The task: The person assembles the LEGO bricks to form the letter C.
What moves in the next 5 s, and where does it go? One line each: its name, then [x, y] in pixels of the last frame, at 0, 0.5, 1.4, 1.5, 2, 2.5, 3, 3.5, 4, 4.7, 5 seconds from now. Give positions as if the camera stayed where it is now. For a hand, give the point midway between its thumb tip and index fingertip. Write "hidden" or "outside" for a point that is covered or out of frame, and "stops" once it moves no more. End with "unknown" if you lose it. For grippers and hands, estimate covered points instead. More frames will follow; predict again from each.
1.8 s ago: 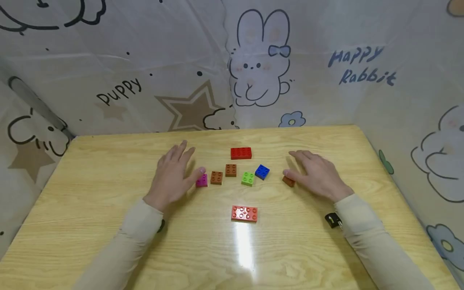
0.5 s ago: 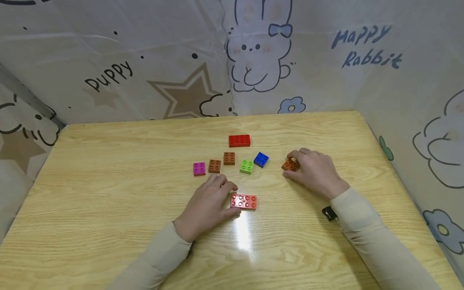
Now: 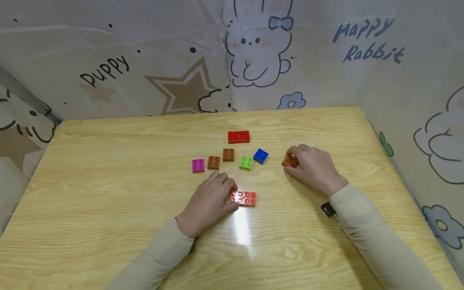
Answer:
brown 2x2 brick: [290, 162] [283, 169] [259, 196] [259, 196] [257, 196] stops
left hand: [237, 197] [237, 197] [237, 198] [237, 198] [237, 198] [236, 199] [236, 199] [235, 197] [217, 174] [199, 162] [200, 164]
right hand: [284, 160] [278, 167] [254, 194] [253, 195] [251, 196] stops

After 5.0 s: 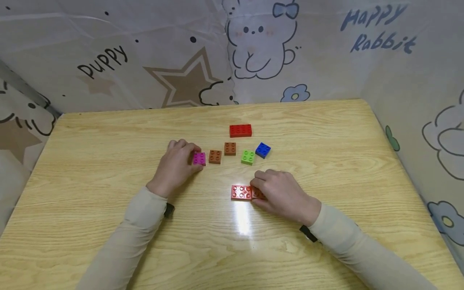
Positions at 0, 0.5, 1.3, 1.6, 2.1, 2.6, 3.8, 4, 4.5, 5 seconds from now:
magenta 2x2 brick: [199, 159] [201, 162] [219, 176] [223, 180] [231, 187] stops
left hand: [201, 159] [204, 163] [222, 178] [227, 182] [234, 189] [235, 189] [237, 192] stops

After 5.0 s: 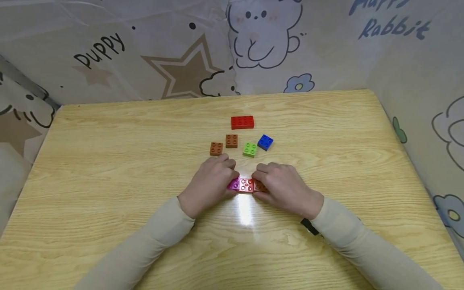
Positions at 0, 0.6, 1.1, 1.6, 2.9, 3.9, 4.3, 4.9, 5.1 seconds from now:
brown 2x2 brick: [216, 149] [216, 149] [216, 149] [216, 149] [215, 149] [218, 151] [220, 154] [223, 156] [225, 158]
left hand: [236, 186] [237, 185] [236, 180] [222, 151] [217, 150] [220, 153] [222, 156] [225, 158] [226, 159]

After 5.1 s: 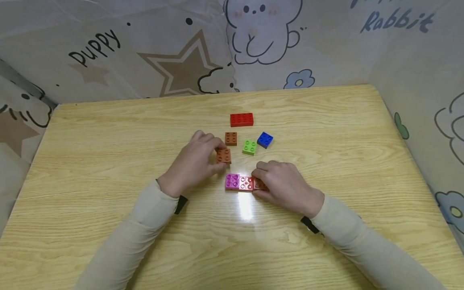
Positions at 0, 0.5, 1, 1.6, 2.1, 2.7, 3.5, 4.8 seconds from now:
brown 2x2 brick: [224, 156] [226, 159] [230, 163] [231, 171] [232, 175] stops
left hand: [225, 158] [229, 161] [231, 166] [234, 174] [235, 179] stops
right hand: [253, 186] [253, 185] [254, 185] [253, 185] [254, 185] [254, 184] [253, 185] [236, 181]

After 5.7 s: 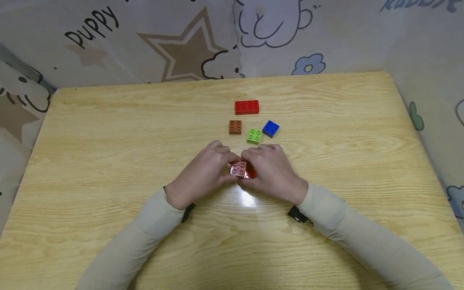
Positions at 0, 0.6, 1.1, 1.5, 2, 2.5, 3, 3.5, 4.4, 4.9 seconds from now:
left hand: [239, 171] [239, 171] [242, 171] [240, 173] [238, 175] [238, 175] [239, 175] [241, 157] [235, 129] [233, 131]
right hand: [240, 174] [241, 174] [241, 171] [242, 173] [253, 174] [258, 175] stops

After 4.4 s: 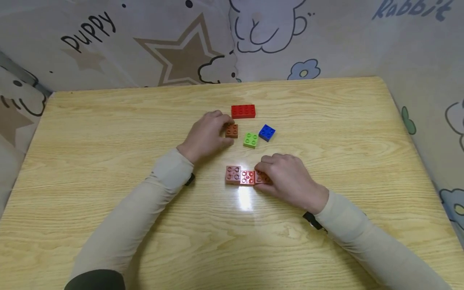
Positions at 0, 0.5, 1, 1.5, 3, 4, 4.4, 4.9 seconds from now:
brown 2x2 brick: [231, 131] [230, 133] [228, 137] [230, 148] [232, 170] stops
left hand: [232, 132] [230, 134] [229, 139] [231, 150] [235, 173] stops

